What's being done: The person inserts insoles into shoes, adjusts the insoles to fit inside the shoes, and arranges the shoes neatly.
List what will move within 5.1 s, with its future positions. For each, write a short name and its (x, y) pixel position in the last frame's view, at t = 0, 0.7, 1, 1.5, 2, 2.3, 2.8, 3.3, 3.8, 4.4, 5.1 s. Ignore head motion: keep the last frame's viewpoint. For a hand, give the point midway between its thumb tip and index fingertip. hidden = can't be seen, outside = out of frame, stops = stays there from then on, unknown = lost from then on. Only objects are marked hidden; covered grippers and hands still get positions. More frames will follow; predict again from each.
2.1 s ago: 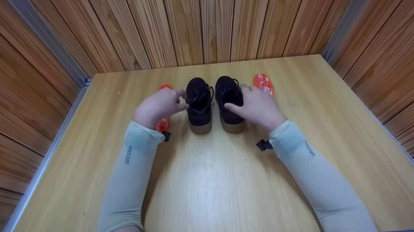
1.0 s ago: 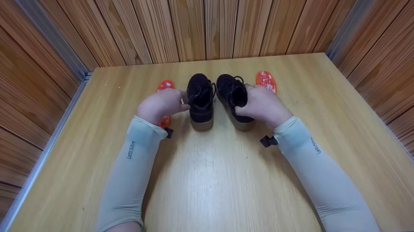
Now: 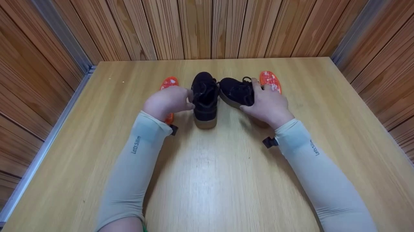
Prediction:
black lace-up shoe with tan sole: (245, 99) (245, 99) (245, 99) (244, 98) (246, 93) (247, 93) (248, 90) (238, 92) (227, 99) (220, 108) (215, 120)
black lace-up shoe with tan sole: (204, 99) (204, 99) (205, 99) (205, 99) (205, 96) (204, 94) (202, 92) (205, 88) stops
left hand: (197, 106) (201, 106) (202, 105) (203, 104) (202, 102) (202, 98) (201, 96) (190, 98) (185, 98) stops
right hand: (250, 94) (252, 94) (252, 94) (253, 93) (256, 89) (256, 88) (258, 86) (250, 88) (237, 97) (231, 105) (224, 115)

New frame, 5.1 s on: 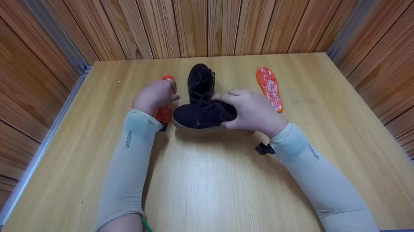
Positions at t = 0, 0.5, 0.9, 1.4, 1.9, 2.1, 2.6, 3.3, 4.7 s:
black lace-up shoe with tan sole: (212, 117) (211, 122) (212, 126) (212, 122) stops
left hand: (180, 96) (181, 97) (182, 98) (194, 104) (199, 127) stops
right hand: (221, 112) (218, 118) (220, 121) (219, 117) (220, 118) (220, 118) (219, 118) (219, 115) (254, 79)

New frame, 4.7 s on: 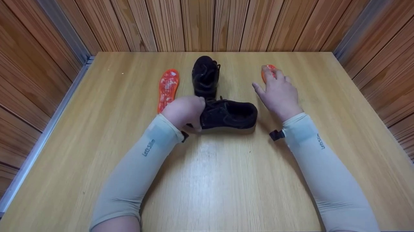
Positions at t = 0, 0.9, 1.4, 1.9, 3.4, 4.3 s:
orange and white patterned insole: (269, 71) (273, 80) (275, 85) (274, 86) (269, 97) (265, 97)
right hand: (261, 75) (272, 87) (274, 97) (274, 98) (278, 104) (269, 103)

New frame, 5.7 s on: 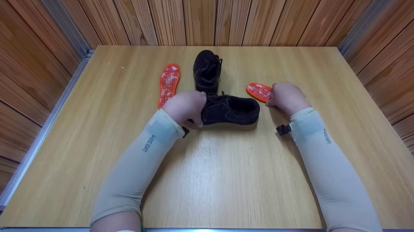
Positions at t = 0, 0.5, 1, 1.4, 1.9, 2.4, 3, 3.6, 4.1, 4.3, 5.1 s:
left hand: (205, 116) (205, 117) (205, 116) (204, 118) (209, 101) (226, 112) (221, 112) stops
right hand: (272, 101) (276, 98) (265, 88) (257, 92) (256, 97) (256, 98) (256, 97) (254, 97) (254, 95) (256, 94) (261, 92)

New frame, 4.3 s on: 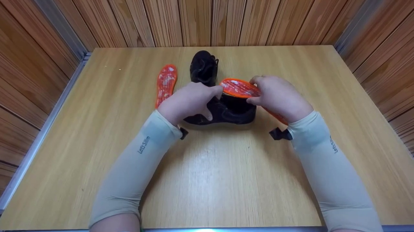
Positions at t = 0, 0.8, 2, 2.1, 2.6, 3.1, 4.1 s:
orange and white patterned insole: (257, 94) (265, 91) (268, 100) (268, 99) (265, 101) stops
right hand: (252, 93) (257, 92) (257, 100) (256, 101) (252, 102) (249, 103) (258, 104)

